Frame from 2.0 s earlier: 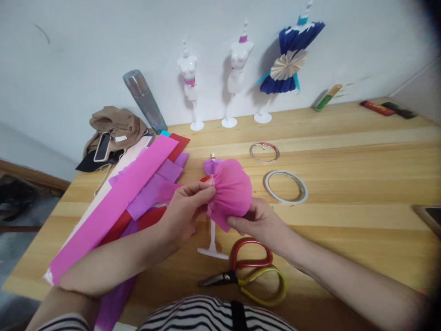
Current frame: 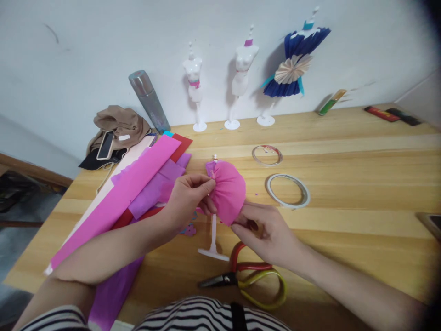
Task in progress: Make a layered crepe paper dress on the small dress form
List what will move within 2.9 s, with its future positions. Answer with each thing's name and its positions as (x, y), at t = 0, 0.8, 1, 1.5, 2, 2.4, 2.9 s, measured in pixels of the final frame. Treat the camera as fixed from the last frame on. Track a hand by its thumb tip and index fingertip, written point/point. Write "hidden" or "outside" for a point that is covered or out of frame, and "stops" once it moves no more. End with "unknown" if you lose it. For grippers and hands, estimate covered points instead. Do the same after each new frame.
pleated pink crepe paper piece: (227, 191) (239, 213) (235, 216) (240, 227) (241, 212) (231, 233) (234, 243)
small dress form with purple and red paper dress: (214, 198) (216, 193) (216, 193) (216, 193) (215, 195) (220, 187) (220, 187)
left hand: (220, 182)/(218, 189) (234, 212)/(239, 220) (235, 213)/(243, 205) (234, 221)/(247, 202) (207, 186)/(213, 186) (241, 219)/(253, 206) (239, 232)/(242, 227)
right hand: (232, 222)/(244, 234) (239, 209)/(243, 217) (239, 205)/(248, 214) (241, 199)/(246, 207) (254, 198)/(253, 205) (245, 206)/(243, 209) (238, 214)/(232, 215)

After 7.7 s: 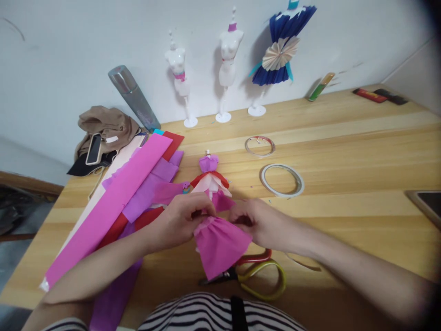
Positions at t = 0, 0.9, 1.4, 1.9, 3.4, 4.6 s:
pleated pink crepe paper piece: (220, 245) (228, 226) (228, 214) (231, 209) (227, 203) (225, 195)
left hand: (214, 215)/(212, 223) (212, 203)/(212, 211) (221, 194)/(225, 197) (221, 190)/(227, 191) (220, 187)/(223, 189) (218, 182)/(220, 189)
right hand: (232, 227)/(237, 237) (229, 194)/(234, 202) (231, 194)/(236, 202) (232, 193)/(242, 201) (227, 193)/(229, 205) (228, 194)/(229, 204)

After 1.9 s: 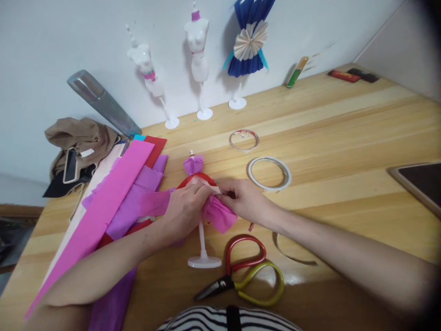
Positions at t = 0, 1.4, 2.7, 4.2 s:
pleated pink crepe paper piece: (219, 214) (215, 208) (212, 200) (216, 192)
left hand: (206, 195)/(213, 195) (206, 192)/(209, 193) (203, 186)/(206, 194) (202, 191)/(196, 201)
right hand: (219, 196)/(229, 204) (214, 197)/(218, 208) (215, 198)/(218, 208) (210, 193)/(216, 200)

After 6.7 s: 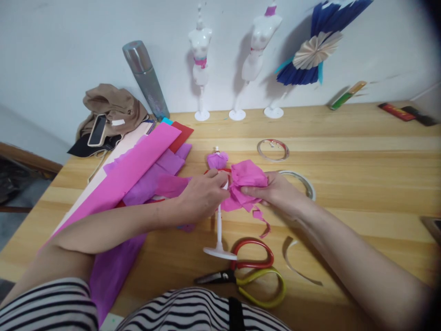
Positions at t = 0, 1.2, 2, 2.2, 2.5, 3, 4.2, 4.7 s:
pleated pink crepe paper piece: (246, 181) (245, 186) (243, 187) (242, 190) (241, 191) (240, 185) (242, 186) (239, 192)
right hand: (238, 187)/(247, 194) (238, 190)/(234, 188) (243, 184)/(257, 189) (239, 192)/(242, 195) (245, 203)/(262, 212) (239, 204)/(233, 209) (238, 203)/(233, 205) (244, 205)/(239, 211)

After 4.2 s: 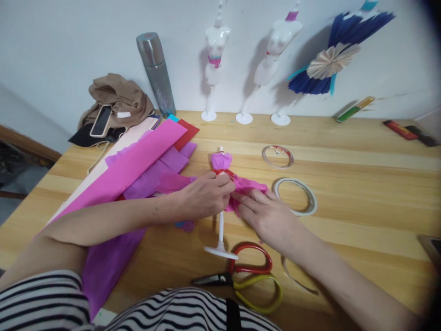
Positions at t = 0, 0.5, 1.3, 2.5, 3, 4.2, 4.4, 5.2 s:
pleated pink crepe paper piece: (246, 189) (243, 195) (235, 197) (223, 197) (233, 199) (238, 200) (238, 199) (229, 202)
left hand: (228, 198)/(224, 197) (227, 198)/(224, 198) (209, 182)/(210, 186) (214, 180)/(217, 183) (215, 189)/(221, 185) (226, 189)/(228, 190) (228, 185)/(225, 190) (225, 183)/(220, 190)
right hand: (241, 206)/(234, 208) (248, 208)/(241, 214) (244, 192)/(240, 193) (228, 192)/(227, 195) (244, 188)/(250, 194) (241, 187)/(244, 194) (240, 185)/(246, 194) (235, 190)/(232, 198)

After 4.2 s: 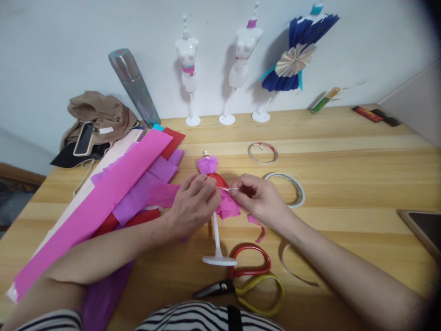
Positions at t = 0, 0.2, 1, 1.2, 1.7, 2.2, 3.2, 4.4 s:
left hand: (215, 195)/(217, 194) (216, 190)/(215, 195) (213, 188)/(210, 196) (214, 188)/(210, 197) (205, 197)/(211, 194) (207, 190)/(208, 192) (210, 193)/(208, 196) (209, 195)/(209, 196)
right hand: (229, 190)/(233, 196) (228, 188)/(236, 197) (224, 194)/(222, 203) (224, 193)/(218, 199) (226, 190)/(217, 193) (224, 193)/(218, 193) (225, 188)/(219, 188) (223, 191)/(224, 196)

